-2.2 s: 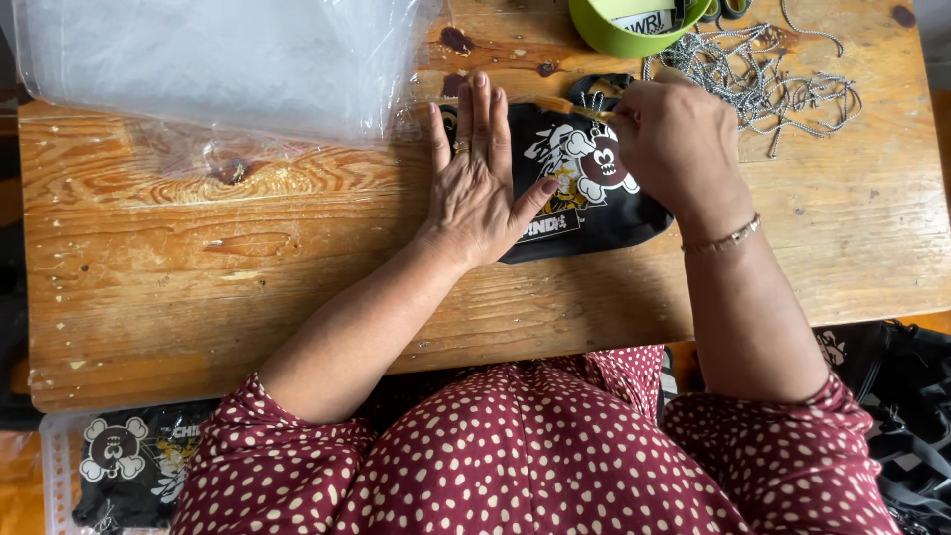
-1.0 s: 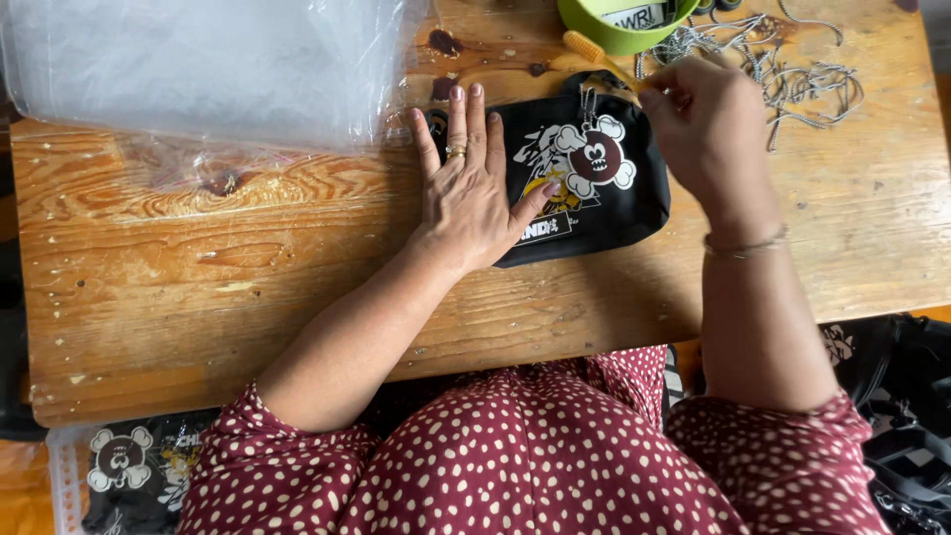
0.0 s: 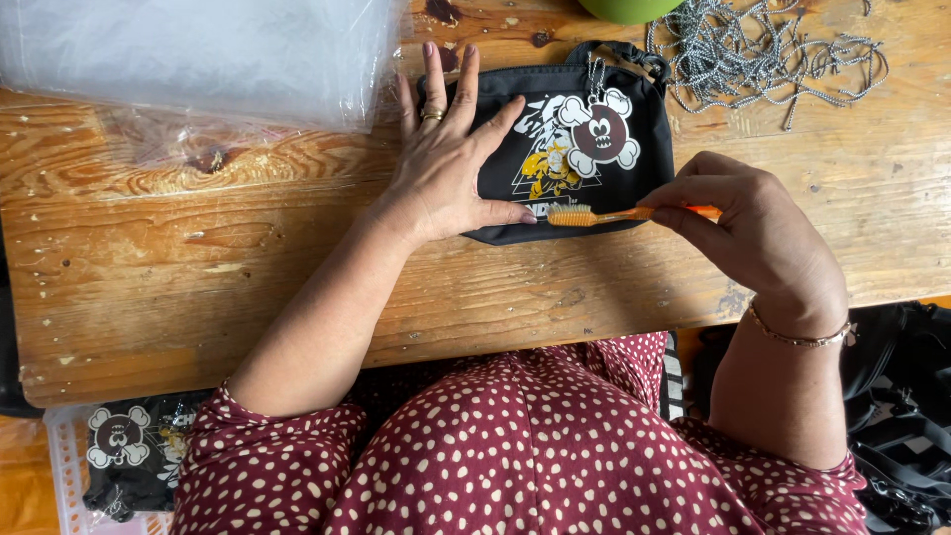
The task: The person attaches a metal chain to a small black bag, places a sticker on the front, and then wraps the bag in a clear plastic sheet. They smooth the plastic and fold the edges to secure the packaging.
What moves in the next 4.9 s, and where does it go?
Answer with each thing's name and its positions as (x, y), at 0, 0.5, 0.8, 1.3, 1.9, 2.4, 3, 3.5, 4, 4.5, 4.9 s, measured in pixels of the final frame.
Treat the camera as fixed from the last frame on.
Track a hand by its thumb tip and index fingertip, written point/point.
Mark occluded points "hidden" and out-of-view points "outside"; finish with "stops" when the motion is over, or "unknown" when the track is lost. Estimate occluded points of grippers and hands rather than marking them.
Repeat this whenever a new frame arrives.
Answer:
orange toothbrush: (636, 214) (711, 179) (689, 197) (573, 156) (657, 38) (736, 49) (677, 68) (693, 103) stops
left hand: (528, 222)/(524, 98) (520, 223)/(520, 111) (519, 220)/(518, 110) (527, 224)/(465, 61) (528, 220)/(480, 57) (533, 219)/(502, 157) (530, 141)/(510, 134) (517, 184)/(509, 97) (517, 176)/(506, 99) (540, 164)/(519, 91) (537, 153)/(514, 74)
right hand: (652, 214)/(640, 205) (733, 177)/(729, 165) (713, 189)/(709, 188) (582, 152)/(583, 143) (686, 55)/(682, 37) (743, 76)/(751, 69) (693, 77)/(686, 66) (507, 198)/(511, 129) (512, 200)/(512, 125) (553, 158)/(592, 89) (578, 151)/(581, 108)

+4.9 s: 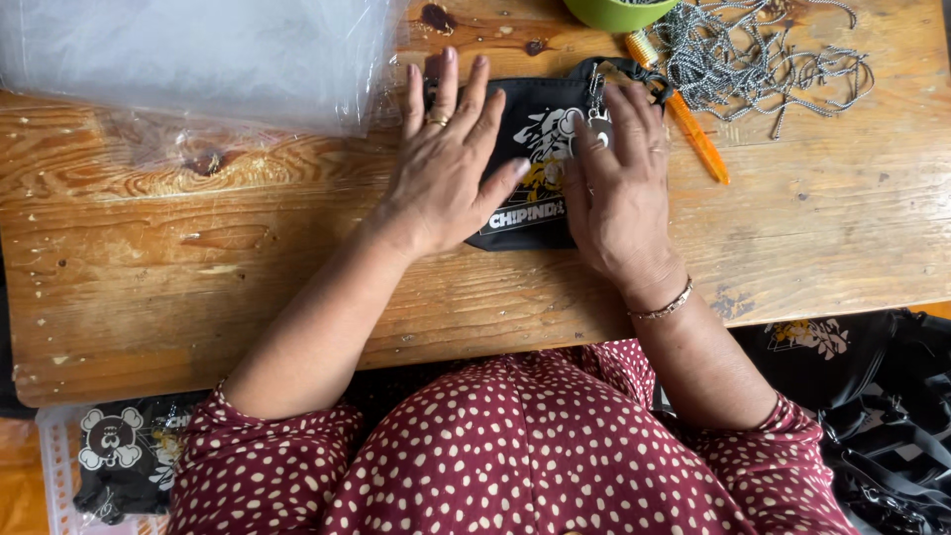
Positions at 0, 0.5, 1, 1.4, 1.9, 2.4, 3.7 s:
left hand: (528, 160)/(507, 82) (488, 196)/(466, 104) (500, 156)/(471, 89) (398, 69)/(401, 49) (312, 55)/(286, 58) (280, 40)/(263, 43) outside/(176, 48)
right hand: (568, 158)/(571, 116) (493, 228)/(502, 158) (513, 195)/(524, 137) (536, 175)/(541, 140) (352, 72)/(343, 28) (271, 6)/outside (308, 48)/(306, 63)

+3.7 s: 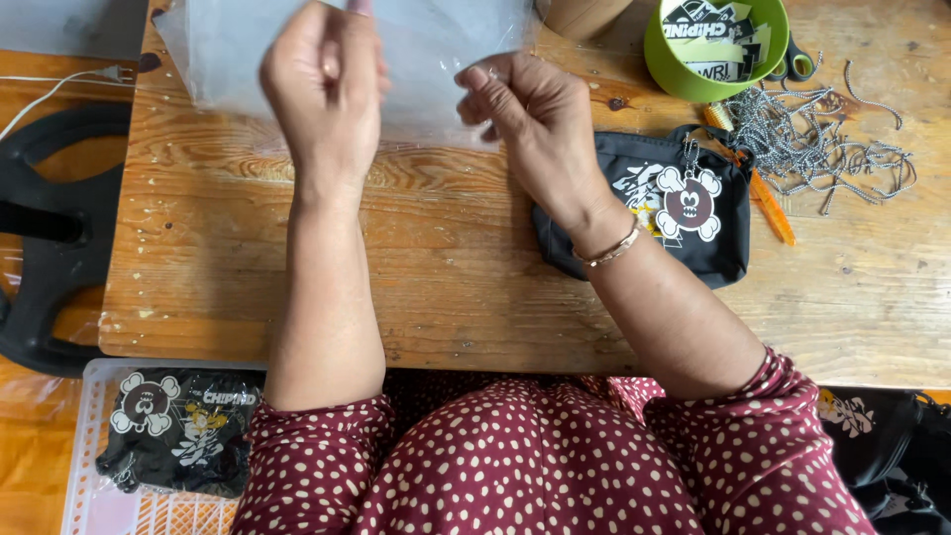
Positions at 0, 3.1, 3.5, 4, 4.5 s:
clear plastic bag: (409, 67) (650, 160) (583, 178) (657, 200) (583, 171)
left hand: (360, 1)/(369, 60) (597, 178)/(597, 177) (510, 218)/(489, 163) (575, 209)/(569, 110) (542, 115)/(543, 23)
right hand: (473, 75)/(462, 86) (703, 35)/(650, 24) (629, 195)/(625, 160) (704, 132)/(704, 123) (770, 94)/(659, 95)

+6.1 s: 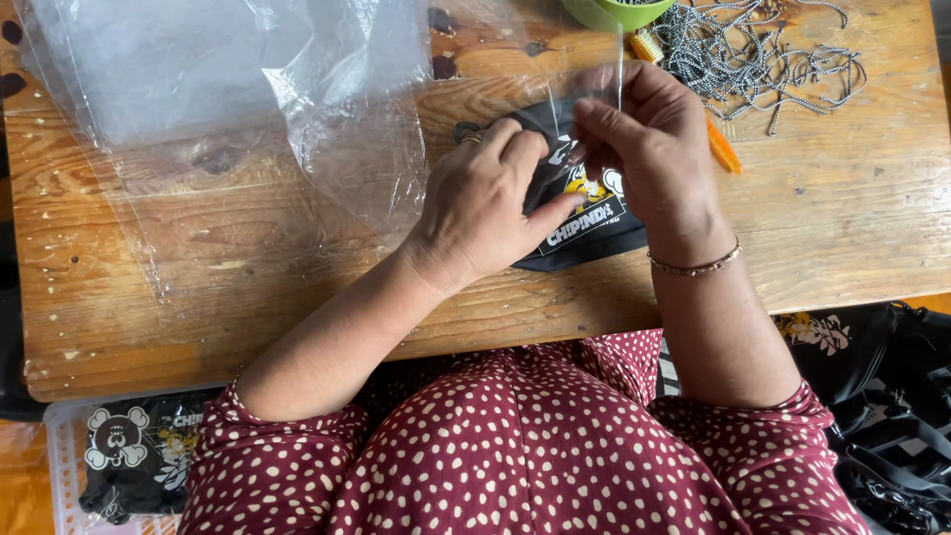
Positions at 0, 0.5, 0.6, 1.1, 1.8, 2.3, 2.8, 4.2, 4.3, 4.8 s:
clear plastic bag: (438, 126) (442, 125) (447, 130) (432, 112) (447, 135) (418, 127) (413, 125) (404, 124) stops
left hand: (574, 196)/(535, 165) (540, 176)/(533, 181) (535, 183)/(529, 187) (538, 190)/(544, 163) (456, 128)/(463, 106) (429, 127)/(446, 102) stops
right hand: (573, 107)/(585, 95) (602, 87)/(615, 73) (616, 76)/(626, 72) (538, 135)/(509, 133) (559, 137)/(553, 142) (649, 152)/(685, 112) (560, 192)/(561, 76) (524, 229)/(541, 225) (527, 218)/(542, 218) (559, 152)/(569, 90)

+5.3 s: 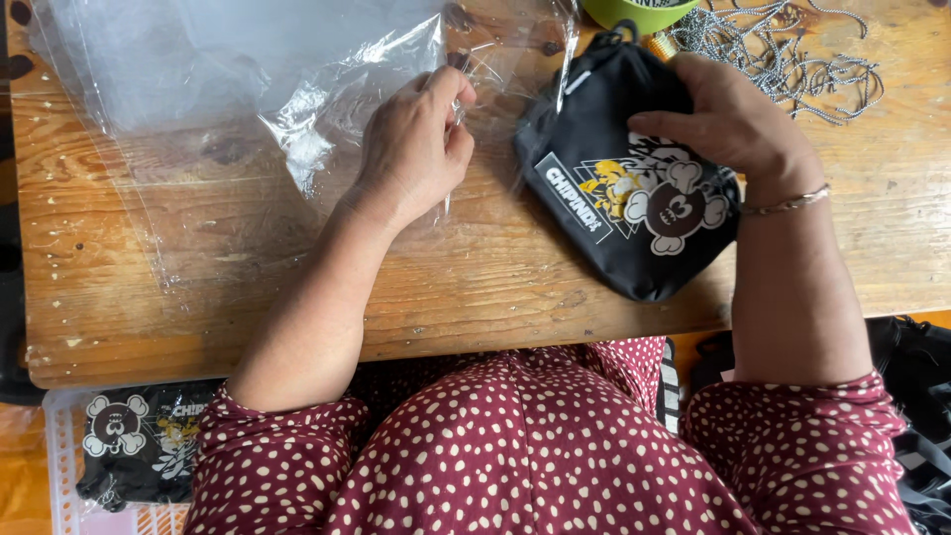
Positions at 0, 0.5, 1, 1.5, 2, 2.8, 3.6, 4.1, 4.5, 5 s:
black printed pouch with skull tag: (630, 169) (694, 178) (596, 221) (553, 217) (610, 209) (576, 217) (586, 184) (584, 155) (576, 149) (573, 143)
clear plastic bag: (416, 111) (406, 123) (404, 125) (389, 124) (412, 139) (397, 135) (429, 112) (439, 115) (448, 109) (437, 99)
left hand: (447, 131)/(464, 107) (455, 127)/(476, 75) (542, 152)/(554, 118) (528, 135)/(532, 112) (489, 129)/(499, 98) (510, 101)/(505, 68) (549, 123)/(533, 88) (555, 141)/(529, 79) (558, 166)/(534, 100) (482, 174)/(486, 159)
right hand: (633, 125)/(646, 105) (721, 127)/(713, 89) (607, 170)/(588, 130) (558, 157)/(539, 134) (626, 160)/(616, 133) (564, 170)/(563, 135) (592, 141)/(593, 113) (615, 97)/(622, 88) (624, 103)/(632, 85) (630, 118)/(643, 93)

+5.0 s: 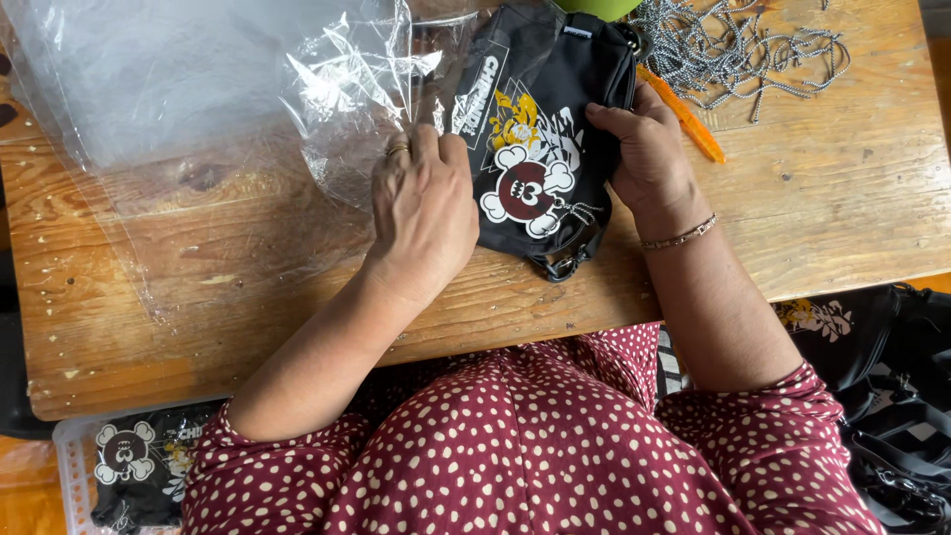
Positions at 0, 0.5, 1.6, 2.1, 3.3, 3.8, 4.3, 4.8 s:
black printed pouch with skull tag: (538, 141) (537, 135) (506, 160) (493, 176) (489, 152) (514, 136) (504, 129) (498, 156)
clear plastic bag: (394, 111) (396, 111) (387, 107) (404, 116) (428, 125) (445, 105) (446, 119) (454, 156)
left hand: (446, 179)/(448, 164) (447, 215)/(458, 178) outside (563, 21)/outside (566, 120)/(562, 117) (501, 240)/(463, 201) (507, 220)/(503, 222) (541, 62)/(494, 3)
right hand: (589, 112)/(601, 86) (592, 112)/(606, 87) (557, 134)/(574, 87) (533, 143)/(550, 97) (561, 123)/(573, 116) (583, 104)/(585, 83) (569, 114)/(579, 89) (560, 142)/(556, 93)

